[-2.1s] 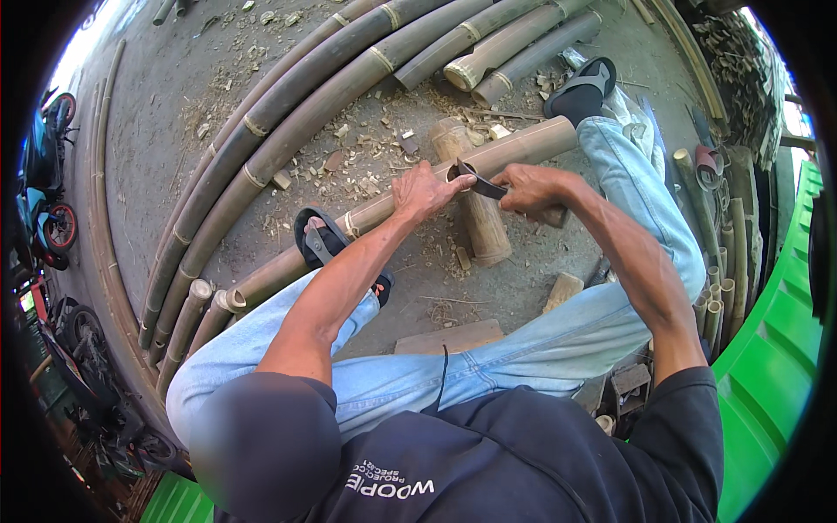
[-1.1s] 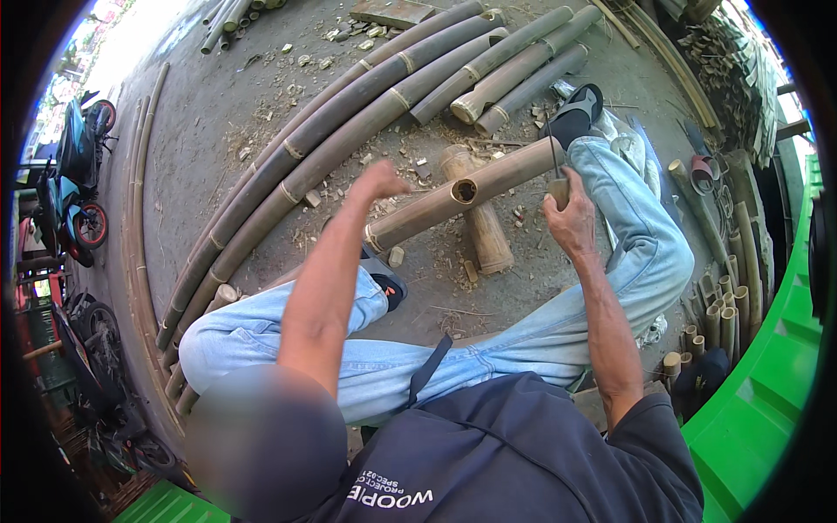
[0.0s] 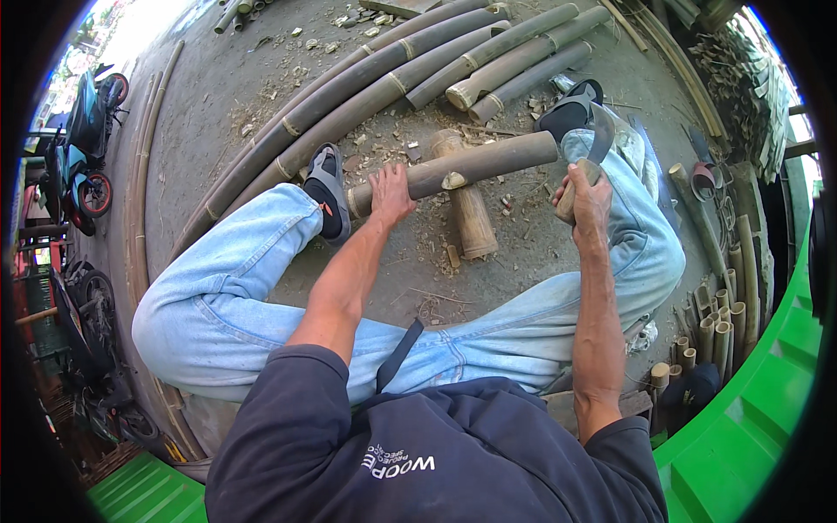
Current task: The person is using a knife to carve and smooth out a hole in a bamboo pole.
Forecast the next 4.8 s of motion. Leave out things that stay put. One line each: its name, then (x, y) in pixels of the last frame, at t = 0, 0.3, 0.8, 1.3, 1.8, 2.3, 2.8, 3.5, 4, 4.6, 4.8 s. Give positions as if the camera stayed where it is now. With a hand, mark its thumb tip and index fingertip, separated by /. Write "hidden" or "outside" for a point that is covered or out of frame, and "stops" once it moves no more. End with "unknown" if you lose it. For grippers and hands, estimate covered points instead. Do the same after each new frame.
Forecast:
curved knife with wooden handle: (591, 163) (595, 164) (579, 169) (550, 173) (463, 226) (479, 187) (475, 217) (478, 202) (469, 218) (429, 205) (462, 215)
left hand: (412, 207)/(401, 172) (400, 202)/(393, 168) (419, 215)/(408, 181) (405, 222)/(404, 195) (460, 199)/(443, 181) (453, 186)/(441, 180) (464, 189)/(441, 182) (418, 224)/(401, 196) (414, 227)/(397, 203) stops
right hand: (567, 169)/(575, 167) (572, 167)/(581, 160) (559, 172)/(571, 145) (532, 180)/(542, 149) (444, 229)/(464, 205) (498, 198)/(473, 168) (464, 225)/(476, 199) (504, 219)/(473, 182) (486, 239)/(466, 195) (413, 201)/(435, 188) (455, 225)/(456, 191)

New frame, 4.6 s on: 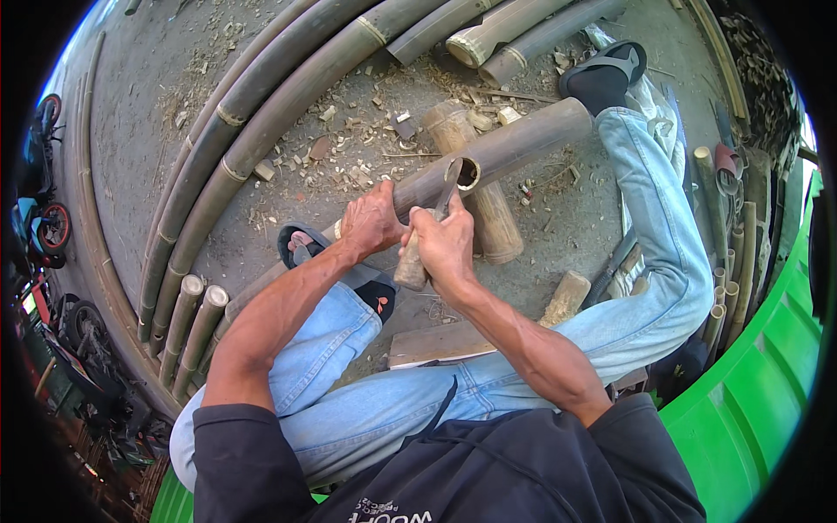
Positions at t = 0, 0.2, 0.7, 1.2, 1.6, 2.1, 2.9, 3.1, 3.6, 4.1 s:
curved knife with wooden handle: (438, 216) (482, 228) (446, 215) (455, 228) (480, 230) (515, 173) (523, 153) (508, 127) (432, 146) (461, 122)
left hand: (417, 227)/(387, 194) (414, 228)/(387, 196) (416, 227)/(389, 194) (414, 225)/(387, 193) (416, 224)/(389, 192) (417, 226)/(389, 195) (418, 226)/(390, 191) (421, 193)/(402, 166) (356, 101)/(352, 117) (442, 52)/(436, 52)
right hand: (420, 219)/(442, 184) (475, 244)/(470, 190) (426, 221)/(438, 185) (437, 235)/(456, 188) (470, 233)/(487, 187) (518, 188)/(476, 152) (554, 158)/(551, 129) (535, 93)/(525, 89) (374, 149)/(379, 139) (424, 93)/(431, 86)

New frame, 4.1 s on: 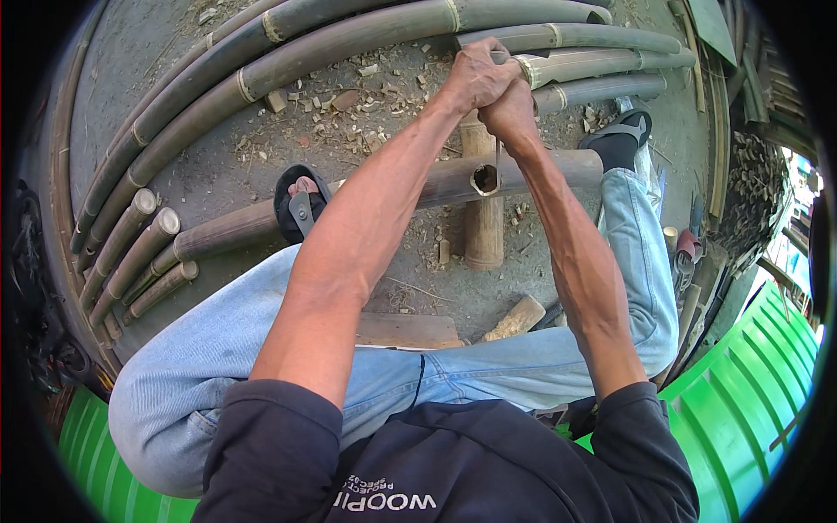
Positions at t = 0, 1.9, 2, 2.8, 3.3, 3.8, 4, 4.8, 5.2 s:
curved knife with wooden handle: (498, 131) (516, 147) (528, 156) (500, 143) (525, 163) (528, 161) (510, 142) (497, 138) (452, 165)
left hand: (514, 66)/(505, 62) (558, 99)/(549, 79) (584, 140)/(584, 118) (512, 72)/(488, 65) (584, 138)/(576, 110) (590, 163)/(587, 140) (575, 122)/(564, 101) (547, 92)/(522, 72) (417, 104)/(398, 112)
right hand: (476, 91)/(483, 88) (508, 103)/(517, 103) (536, 120)/(540, 119) (470, 104)/(481, 113) (530, 116)/(535, 123) (552, 133)/(551, 135) (533, 99)/(529, 107) (502, 84)/(499, 92) (415, 155)/(428, 160)

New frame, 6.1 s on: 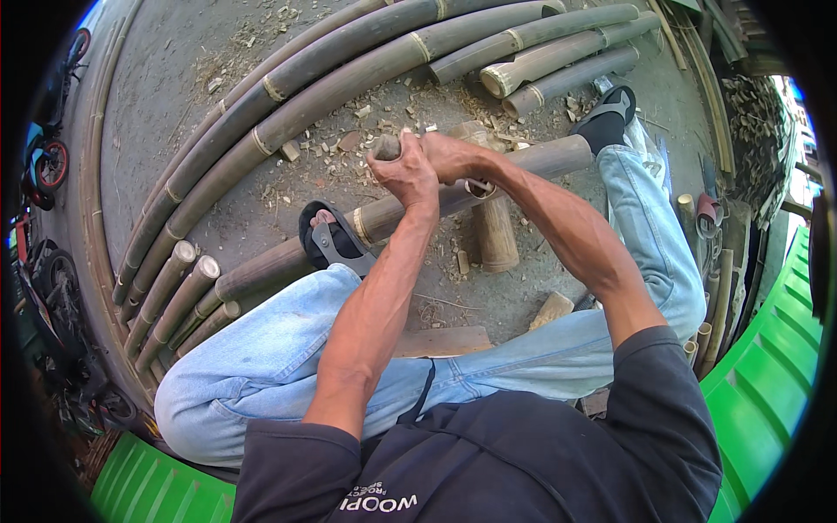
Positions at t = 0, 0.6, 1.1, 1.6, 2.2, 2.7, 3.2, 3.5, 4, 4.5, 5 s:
curved knife with wooden handle: (445, 170) (502, 160) (451, 173) (563, 116) (572, 178) (468, 244) (511, 211) (473, 237) (517, 220) (524, 202) (505, 223)
left hand: (403, 131)/(388, 143) (552, 125)/(538, 105) (410, 128)/(395, 138) (476, 205)/(475, 193) (463, 161)/(460, 167) (494, 222)/(479, 229) (499, 185)/(505, 201) (496, 226)/(484, 229) (512, 189)/(516, 203) (506, 181)/(512, 191) (504, 210)/(499, 226)
right hand: (417, 172)/(428, 173) (504, 119)/(504, 122) (417, 170)/(427, 172) (538, 104)/(540, 96) (542, 195)/(559, 188) (448, 255)/(465, 240) (518, 232)/(518, 205) (453, 250)/(463, 243) (511, 235)/(510, 217) (527, 220)/(521, 200) (511, 248)/(512, 237)

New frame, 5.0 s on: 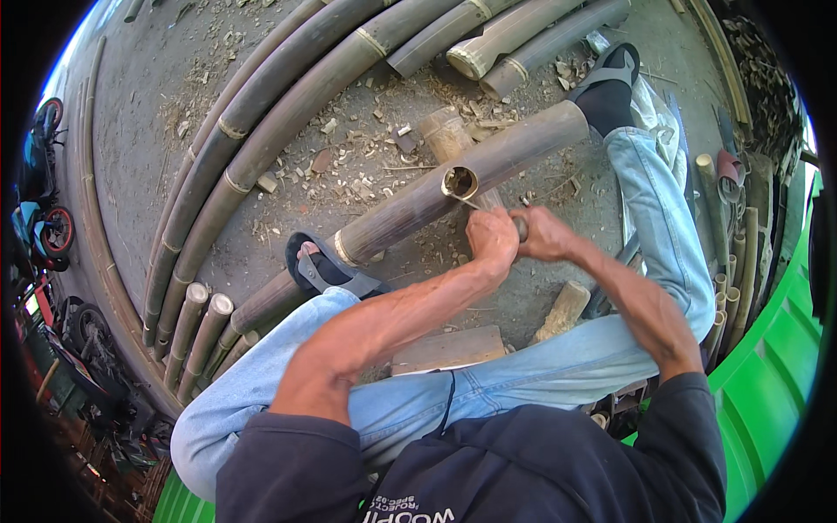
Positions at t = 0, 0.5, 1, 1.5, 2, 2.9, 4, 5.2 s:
curved knife with wooden handle: (504, 221) (500, 230) (466, 244) (495, 226) (470, 239) (487, 234) (525, 278) (545, 246)
left hand: (499, 208)/(498, 224) (489, 213)/(500, 223) (461, 220)/(456, 235) (481, 208)/(488, 221) (466, 216)/(455, 227) (500, 220)/(483, 237) (212, 219)/(204, 200) (207, 198)/(203, 183)
right hand: (513, 248)/(513, 234) (522, 257)/(524, 227) (462, 269)/(469, 249) (504, 254)/(495, 220) (450, 248)/(457, 238) (476, 249)/(488, 230) (511, 303)/(543, 279) (526, 277)/(549, 236)

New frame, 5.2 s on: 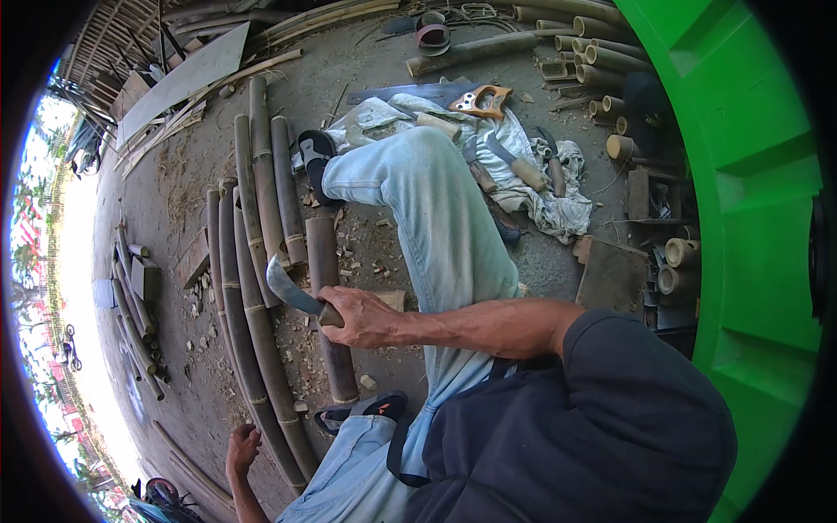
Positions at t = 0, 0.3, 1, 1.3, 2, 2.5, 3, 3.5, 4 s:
curved knife with wooden handle: (318, 309) (307, 329) (533, 138) (549, 187) (549, 194) (548, 193) (557, 185) (563, 175) (562, 175)
right hand: (327, 330)/(322, 300) (319, 347)/(312, 318) (521, 147)/(533, 137) (546, 198)/(555, 184) (554, 187)/(562, 181) (538, 205)/(556, 190) (548, 197)/(563, 180) stops

